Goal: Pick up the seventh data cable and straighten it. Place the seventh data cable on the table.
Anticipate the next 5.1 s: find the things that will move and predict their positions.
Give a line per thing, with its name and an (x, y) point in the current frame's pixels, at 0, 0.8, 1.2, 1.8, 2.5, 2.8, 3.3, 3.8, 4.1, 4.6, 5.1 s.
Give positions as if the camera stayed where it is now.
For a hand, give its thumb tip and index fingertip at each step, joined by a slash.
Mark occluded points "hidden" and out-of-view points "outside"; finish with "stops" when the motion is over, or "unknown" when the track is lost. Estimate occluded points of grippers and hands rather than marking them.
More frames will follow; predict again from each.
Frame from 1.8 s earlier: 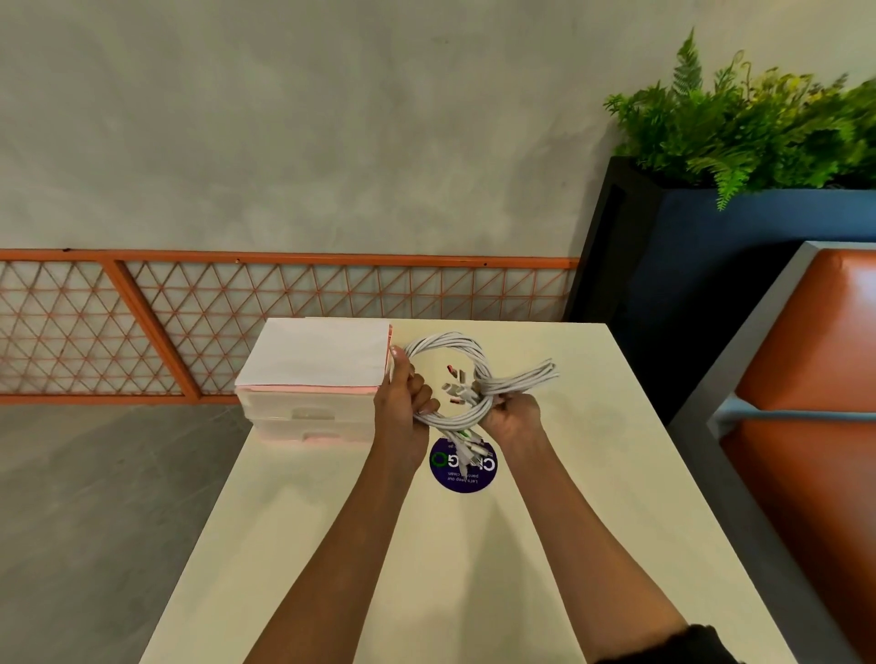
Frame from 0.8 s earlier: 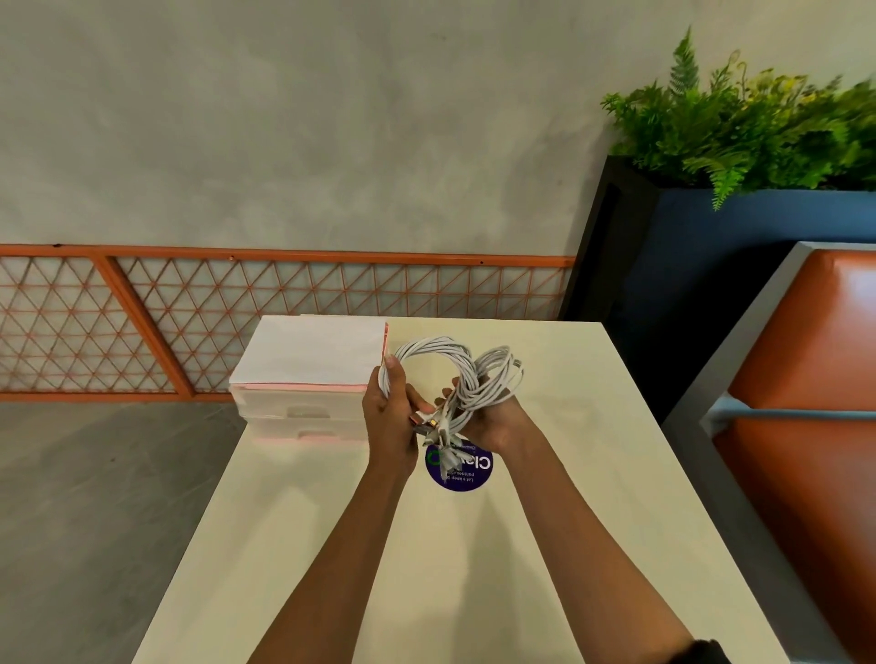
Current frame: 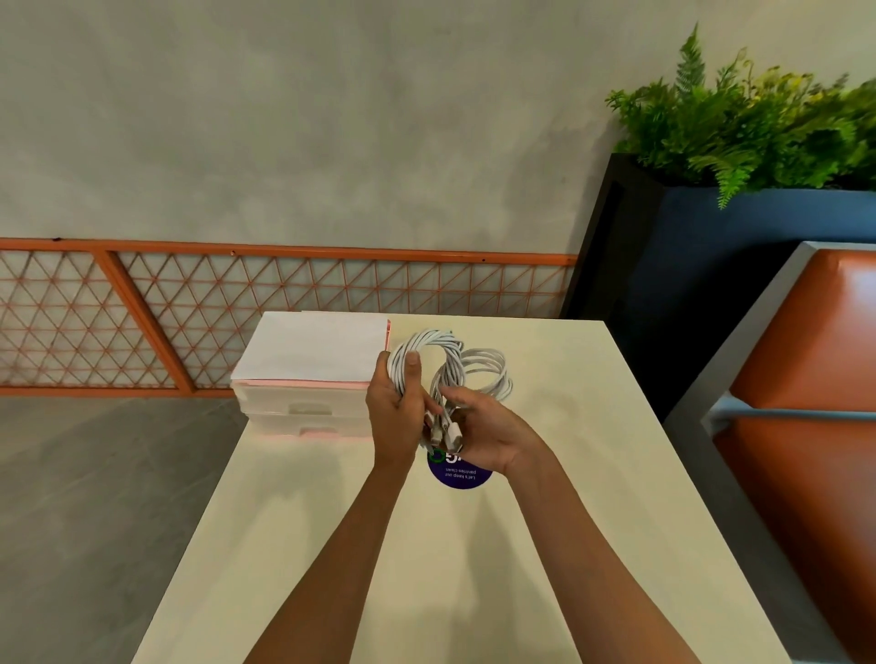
bundle of white data cables: (442, 376) (422, 380) (412, 378) (382, 376) (386, 351) (409, 355) (430, 351) (434, 354) (428, 348) (437, 349) (446, 367)
left hand: (410, 352)/(415, 356) (384, 343)/(389, 352) (380, 348)/(375, 364) (320, 322)/(324, 336) (334, 289)/(340, 299) (375, 304)/(384, 314) (396, 302)/(410, 313) (384, 301)/(403, 310) (387, 302)/(406, 310) (382, 307)/(405, 335) (424, 365)/(419, 322)
right hand: (430, 393)/(422, 396) (416, 418)/(420, 420) (420, 403)/(408, 425) (454, 454)/(462, 471) (434, 453)/(447, 404) (423, 361)/(436, 331) (462, 324)/(446, 364) (470, 314)/(453, 363) (480, 311)/(434, 342) (470, 293)/(446, 327) (466, 311)/(457, 350)

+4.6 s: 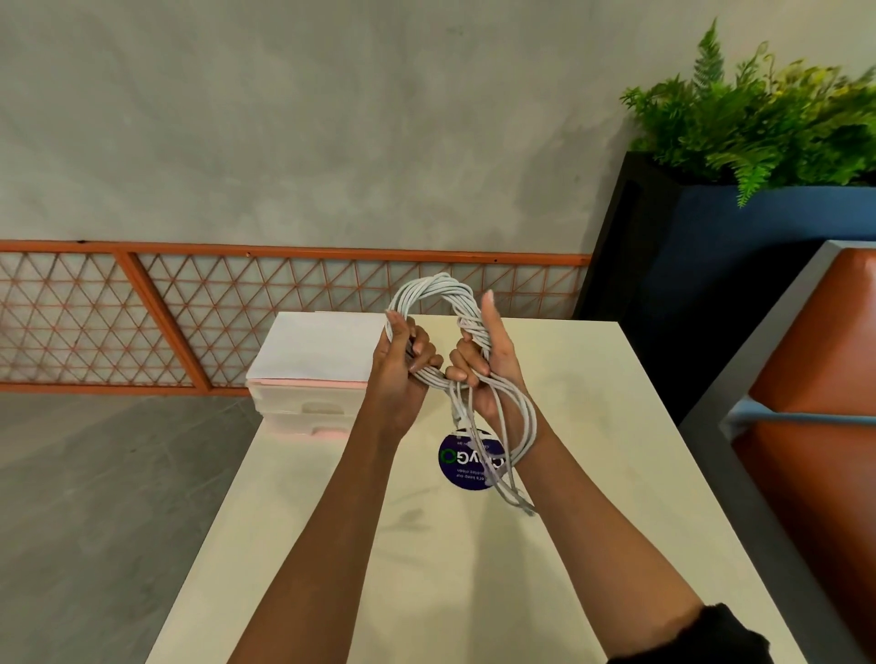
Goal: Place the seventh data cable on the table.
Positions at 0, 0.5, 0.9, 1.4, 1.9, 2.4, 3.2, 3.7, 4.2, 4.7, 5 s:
bundle of white data cables: (449, 349) (458, 367) (454, 394) (458, 395) (450, 381) (431, 368) (423, 351) (415, 343) (423, 341) (453, 358) (466, 371)
left hand: (395, 308)/(417, 335) (436, 365)/(431, 323) (472, 359)/(460, 344) (467, 364)/(445, 351) (471, 344)/(442, 335) (440, 328)/(408, 322) (415, 308)/(390, 303) (424, 306)/(397, 302) (426, 304)/(403, 311) (454, 330)/(434, 342) (456, 348)/(446, 354)
right hand: (482, 293)/(458, 327) (479, 312)/(469, 350) (483, 321)/(470, 377) (459, 365)/(476, 387) (460, 382)/(485, 373) (438, 373)/(455, 407) (475, 382)/(465, 386) (466, 378)/(469, 406) (463, 379)/(444, 382) (466, 377)/(460, 388) (480, 381)/(478, 393)

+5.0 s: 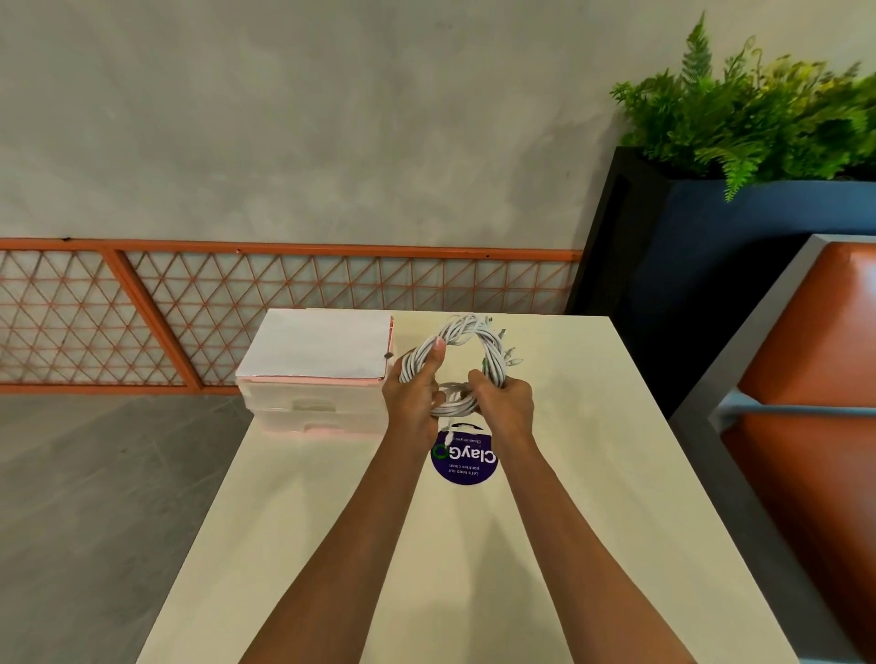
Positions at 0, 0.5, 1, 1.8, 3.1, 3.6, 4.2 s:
bundle of white data cables: (456, 367) (463, 375) (462, 382) (445, 378) (442, 386) (439, 383) (436, 379)
left hand: (445, 344)/(435, 350) (445, 353)/(431, 365) (447, 358)/(439, 383) (430, 354)/(434, 372) (421, 346)/(427, 367) (404, 348)/(438, 367) (394, 342)/(430, 354)
right hand: (470, 376)/(468, 389) (478, 386)/(472, 390) (473, 393)/(473, 394) (477, 373)/(520, 379) (444, 379)/(436, 398) (444, 389)/(432, 405) (438, 394)/(425, 404)

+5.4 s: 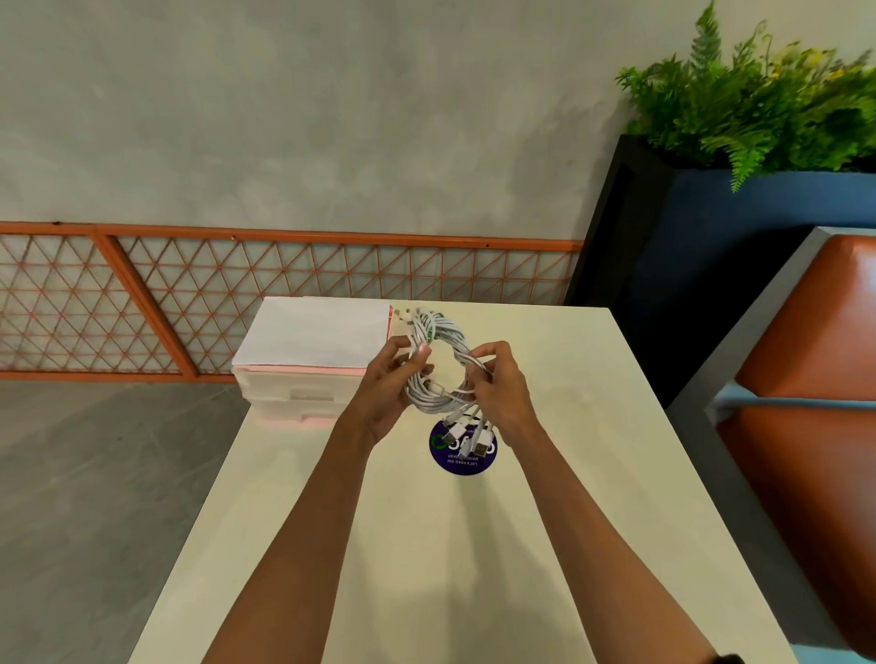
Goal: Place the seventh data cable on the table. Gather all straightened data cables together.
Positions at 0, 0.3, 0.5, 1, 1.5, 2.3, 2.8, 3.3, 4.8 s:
bundle of white data cables: (443, 367) (436, 363) (433, 363) (427, 363) (426, 361) (439, 362) (432, 367) (473, 375) (460, 397)
left hand: (428, 352)/(425, 346) (404, 344)/(418, 336) (395, 336)/(412, 332) (378, 317)/(403, 339) (379, 312)/(404, 329) (396, 317)/(416, 328) (373, 336)/(397, 343) (439, 382)/(415, 379) (445, 349)/(448, 337)
right hand: (472, 363)/(472, 354) (467, 353)/(469, 349) (463, 353)/(466, 351) (461, 364)/(476, 367) (466, 383)/(470, 402) (477, 392)/(474, 384) (477, 384)/(460, 385) (523, 380)/(504, 374) (490, 348)/(470, 398)

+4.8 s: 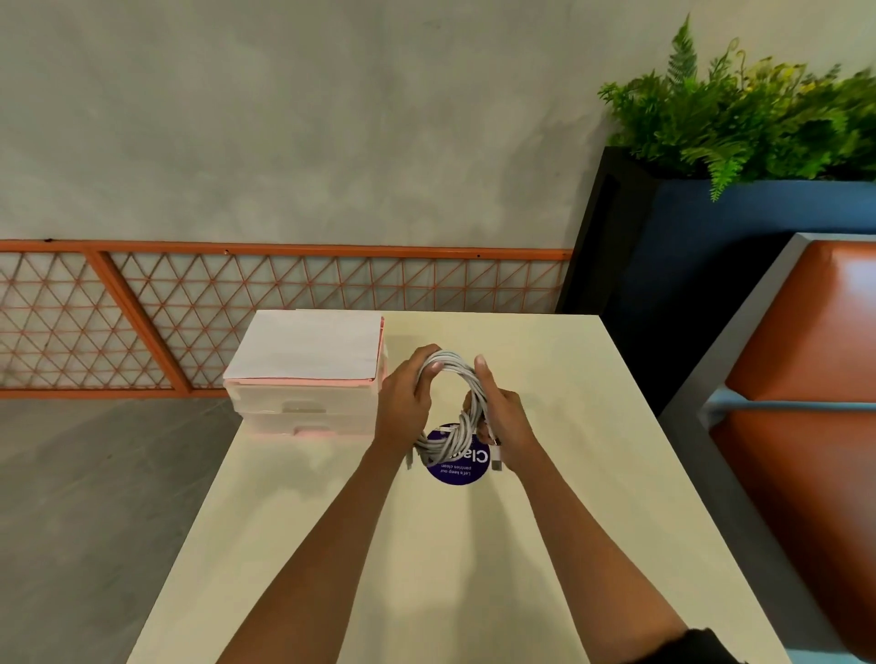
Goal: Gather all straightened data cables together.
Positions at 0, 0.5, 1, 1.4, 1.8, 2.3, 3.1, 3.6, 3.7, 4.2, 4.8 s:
bundle of white data cables: (449, 407) (453, 409) (457, 407) (463, 411) (455, 426) (413, 442) (426, 487) (435, 487) stops
left hand: (435, 359)/(438, 347) (409, 360)/(420, 374) (409, 353)/(420, 395) (410, 359)/(423, 395) (405, 386)/(425, 409) (371, 409)/(395, 431) (416, 478)/(408, 487) (318, 438)/(313, 443) (294, 436)/(277, 437) (259, 421)/(244, 415) (249, 422)/(230, 437)
right hand: (479, 357)/(460, 408) (484, 358)/(462, 381) (502, 376)/(483, 401) (502, 380)/(478, 406) (489, 393)/(476, 399) (443, 405)/(452, 447) (459, 463)/(466, 471) (416, 422)/(416, 416) (399, 426)/(402, 416) (355, 417)/(378, 420) (356, 421)/(374, 442)

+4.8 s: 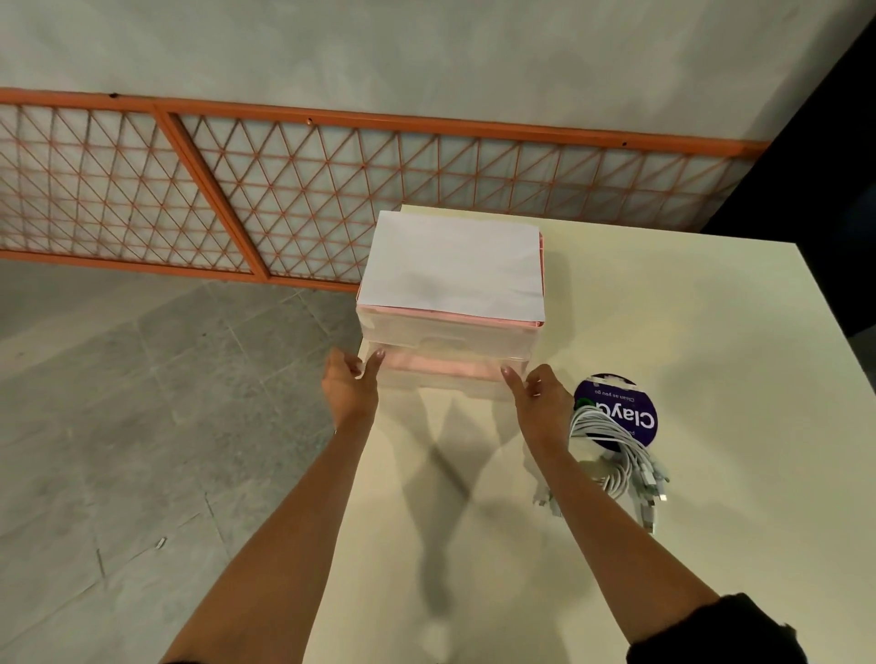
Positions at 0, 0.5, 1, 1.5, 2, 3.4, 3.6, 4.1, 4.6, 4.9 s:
bundle of white data cables: (608, 456) (608, 456) (608, 456) (608, 461) (609, 461) (435, 387) stops
translucent plastic drawer: (445, 371) (441, 400) (441, 409) (441, 409) (441, 409) (441, 409) (441, 409) (441, 409) (437, 405) (440, 389)
left hand: (379, 351)/(360, 367) (365, 396)/(349, 414) (370, 409)/(349, 411) (577, 446)/(545, 421) (568, 455)/(543, 435) (418, 384)/(403, 377) (412, 394)/(402, 366) (409, 393)/(398, 375) (392, 438)/(354, 406) (392, 416)/(360, 393)
right hand: (509, 367)/(528, 394) (505, 415)/(524, 434) (529, 412)/(544, 435) (623, 429)/(635, 419) (629, 454)/(629, 452) (469, 404)/(465, 401) (472, 400)/(476, 383) (476, 411)/(474, 383) (461, 459)/(521, 402) (476, 429)/(512, 392)

